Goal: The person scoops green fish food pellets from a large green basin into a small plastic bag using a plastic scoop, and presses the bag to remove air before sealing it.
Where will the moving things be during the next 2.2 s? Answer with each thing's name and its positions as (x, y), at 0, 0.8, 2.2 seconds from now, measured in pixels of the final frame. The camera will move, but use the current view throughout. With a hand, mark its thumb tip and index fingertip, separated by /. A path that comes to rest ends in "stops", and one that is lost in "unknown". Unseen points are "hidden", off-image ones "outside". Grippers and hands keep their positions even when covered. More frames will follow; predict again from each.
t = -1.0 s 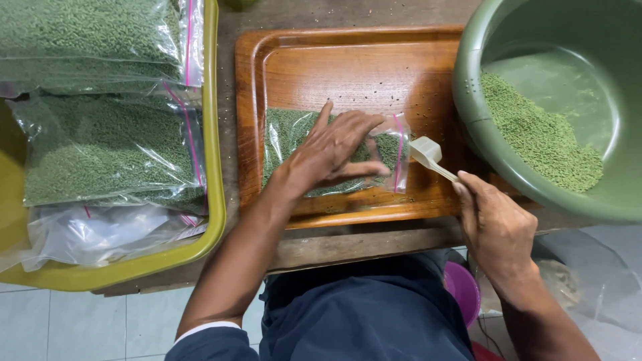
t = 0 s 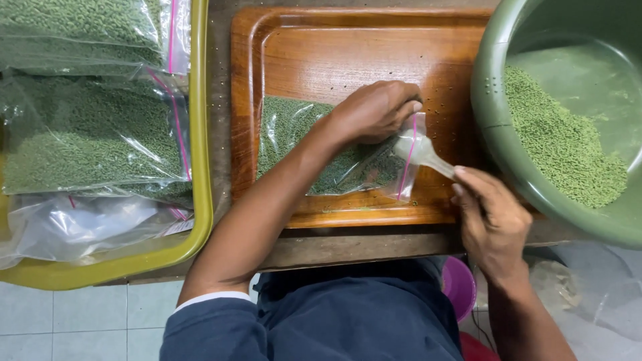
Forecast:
left hand: (416, 106)/(409, 115) (360, 205)/(359, 112) (352, 200)/(343, 107)

